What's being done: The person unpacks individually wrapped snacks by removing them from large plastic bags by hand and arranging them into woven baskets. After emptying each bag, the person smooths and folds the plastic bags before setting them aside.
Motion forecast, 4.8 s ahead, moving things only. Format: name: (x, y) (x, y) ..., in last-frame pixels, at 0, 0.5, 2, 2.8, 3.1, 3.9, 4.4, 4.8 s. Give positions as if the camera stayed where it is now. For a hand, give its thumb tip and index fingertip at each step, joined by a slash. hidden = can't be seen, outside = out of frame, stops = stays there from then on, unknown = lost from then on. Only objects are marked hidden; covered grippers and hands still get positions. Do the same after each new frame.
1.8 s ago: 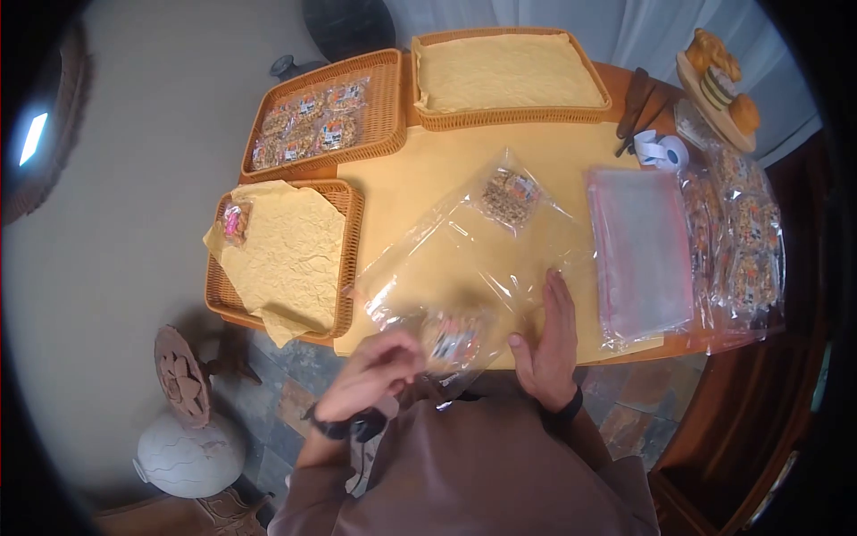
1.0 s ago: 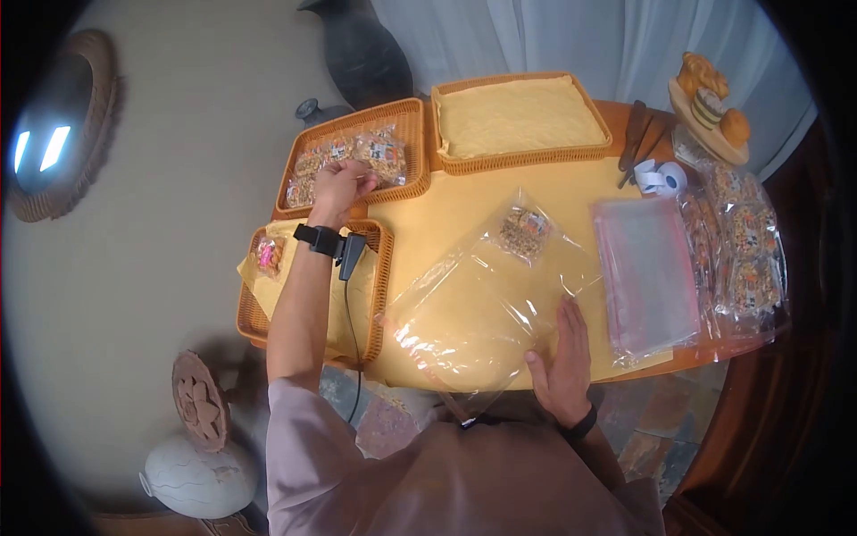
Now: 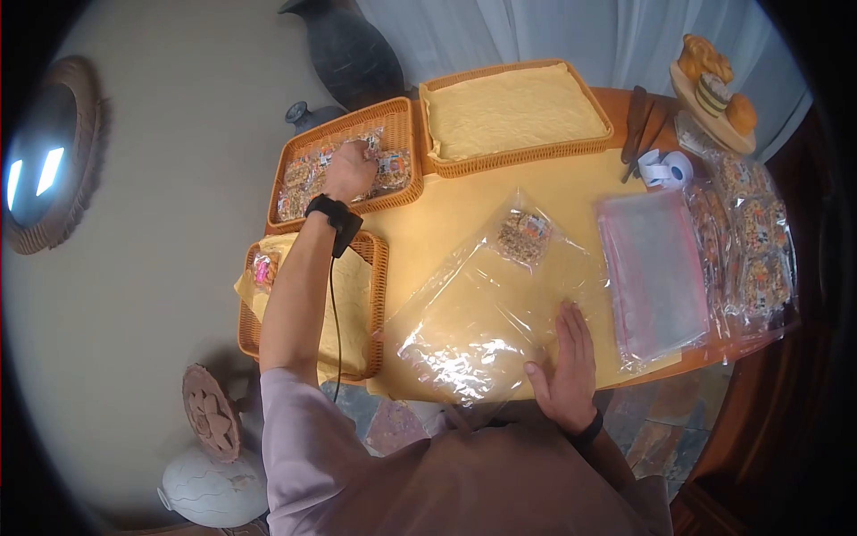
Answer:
large clear plastic bag: (490, 308) (490, 308) (490, 308) (490, 308) (490, 308) (502, 301) (519, 290) (511, 290)
left hand: (369, 158)/(368, 147) (371, 171)/(379, 162) (403, 184)/(396, 155) (417, 200)/(400, 161) (395, 206)/(377, 163) (490, 310)/(482, 278) (529, 262)/(519, 243) (549, 268)/(546, 275)

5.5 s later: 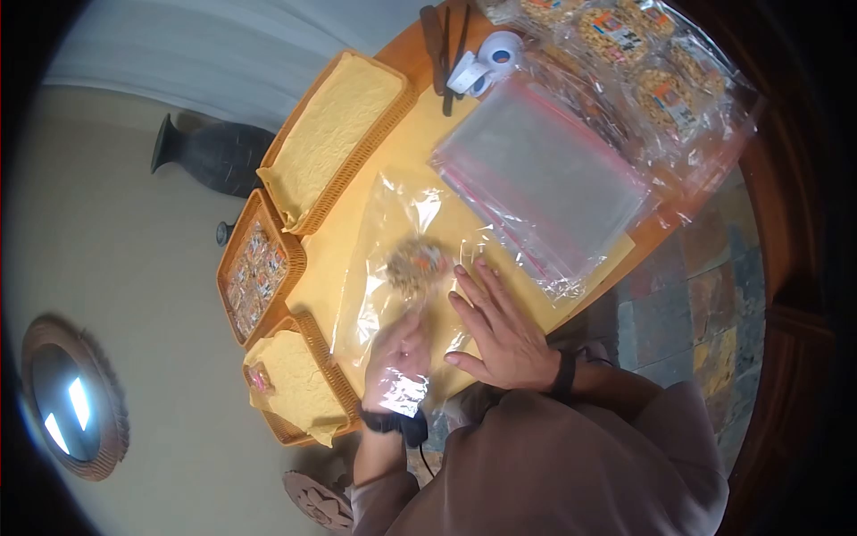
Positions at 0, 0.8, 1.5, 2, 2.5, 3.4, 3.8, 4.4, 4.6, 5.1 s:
wrapped round nut snack: (415, 265) (234, 283) (264, 224) (274, 225) (270, 221) (274, 229) (264, 235) stops
large clear plastic bag: (412, 288) (408, 301) (411, 299) (411, 299) (411, 299) (411, 299) (411, 299) (411, 299) (411, 299) (431, 309)
left hand: (404, 314)/(411, 310) (206, 302)/(211, 303) (245, 234)/(251, 244) (265, 200)/(256, 199) (266, 211)/(256, 193) (272, 218)/(272, 205) (275, 238)/(265, 221) (266, 284)/(250, 265) (316, 362)/(300, 329) (411, 324)/(368, 275)
right hand: (448, 361)/(455, 300) (451, 354)/(449, 302) (453, 357)/(451, 305) (448, 351)/(445, 297) (451, 353)/(446, 299) (458, 341)/(442, 293) (451, 339)/(433, 298) (449, 349)/(437, 307) (451, 354)/(441, 312) (503, 378)/(487, 330)

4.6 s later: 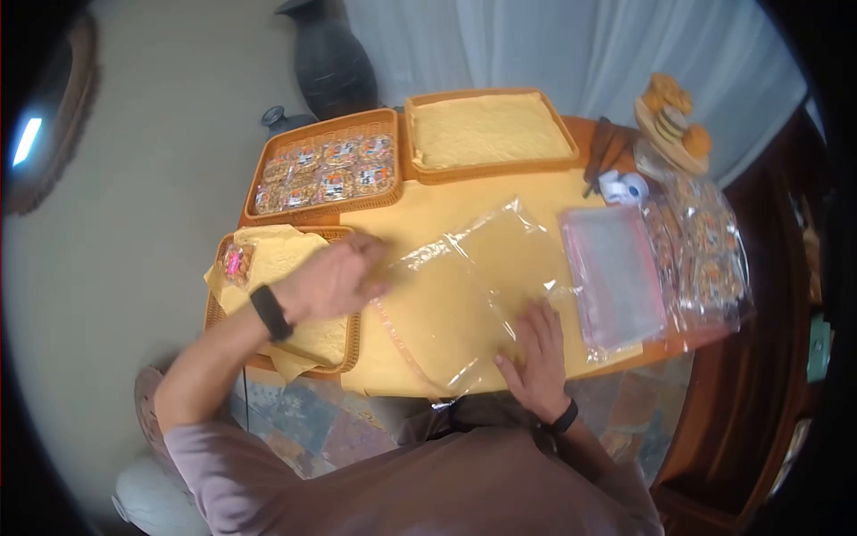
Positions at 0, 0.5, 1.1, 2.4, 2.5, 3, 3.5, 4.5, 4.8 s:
large clear plastic bag: (471, 297) (485, 314) (473, 305) (483, 319) (476, 327) (491, 347) (491, 313) (492, 346) (546, 248)
left hand: (385, 288)/(378, 248) (482, 313)/(473, 252) (491, 397)/(486, 333) (528, 263)/(493, 197) (521, 258)/(480, 204) (384, 362)/(395, 310) (420, 323)/(424, 330) (419, 353)/(414, 375) (395, 396)/(390, 416)
right hand: (501, 356)/(522, 318) (529, 396)/(547, 350) (495, 291)/(506, 239) (505, 408)/(506, 359) (518, 390)/(519, 363) (568, 349)/(557, 347) (566, 359)/(557, 361) (561, 399)/(556, 382) (637, 308)/(630, 305)

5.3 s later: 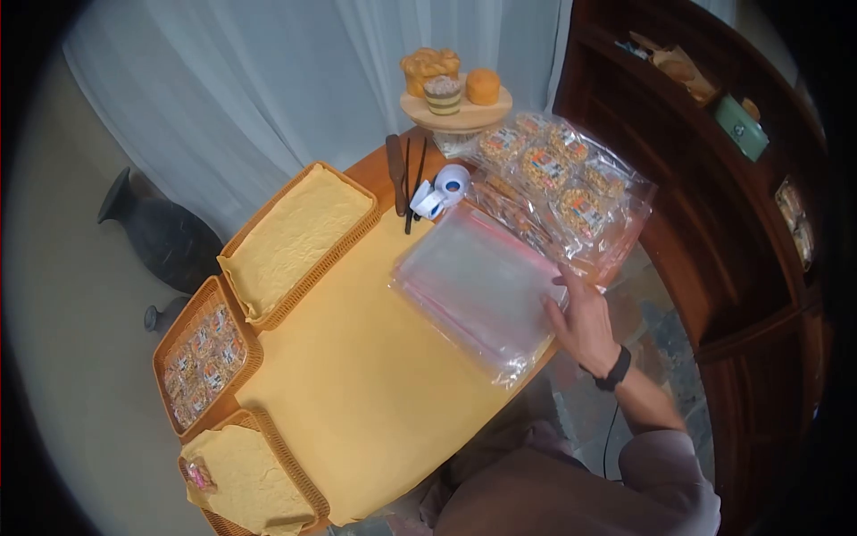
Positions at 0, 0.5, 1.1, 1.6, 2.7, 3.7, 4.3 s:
left hand: (398, 500)/(407, 507) (383, 461)/(391, 464) (355, 441)/(360, 439) (368, 484)/(371, 480) unknown
right hand: (550, 299)/(557, 272) (523, 355)/(529, 329) (526, 358)/(530, 337) (540, 359)/(544, 339) unknown

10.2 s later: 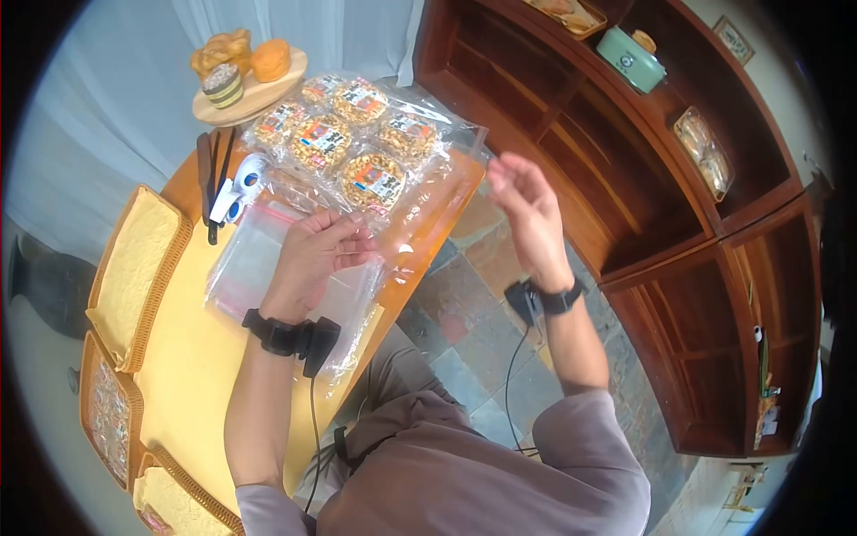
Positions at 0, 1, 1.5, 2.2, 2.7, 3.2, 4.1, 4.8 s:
clear bag of six round snacks: (355, 150) (322, 94) (135, 331) (203, 410) stops
left hand: (354, 215)/(360, 223) (237, 135)/(248, 131) unknown
right hand: (497, 181)/(502, 156) (411, 26)/(403, 29) (98, 190)/(104, 177) (292, 406)/(272, 385) (304, 363)/(265, 369) (295, 381)/(247, 377) (275, 372)/(239, 370) (264, 429)/(252, 429)

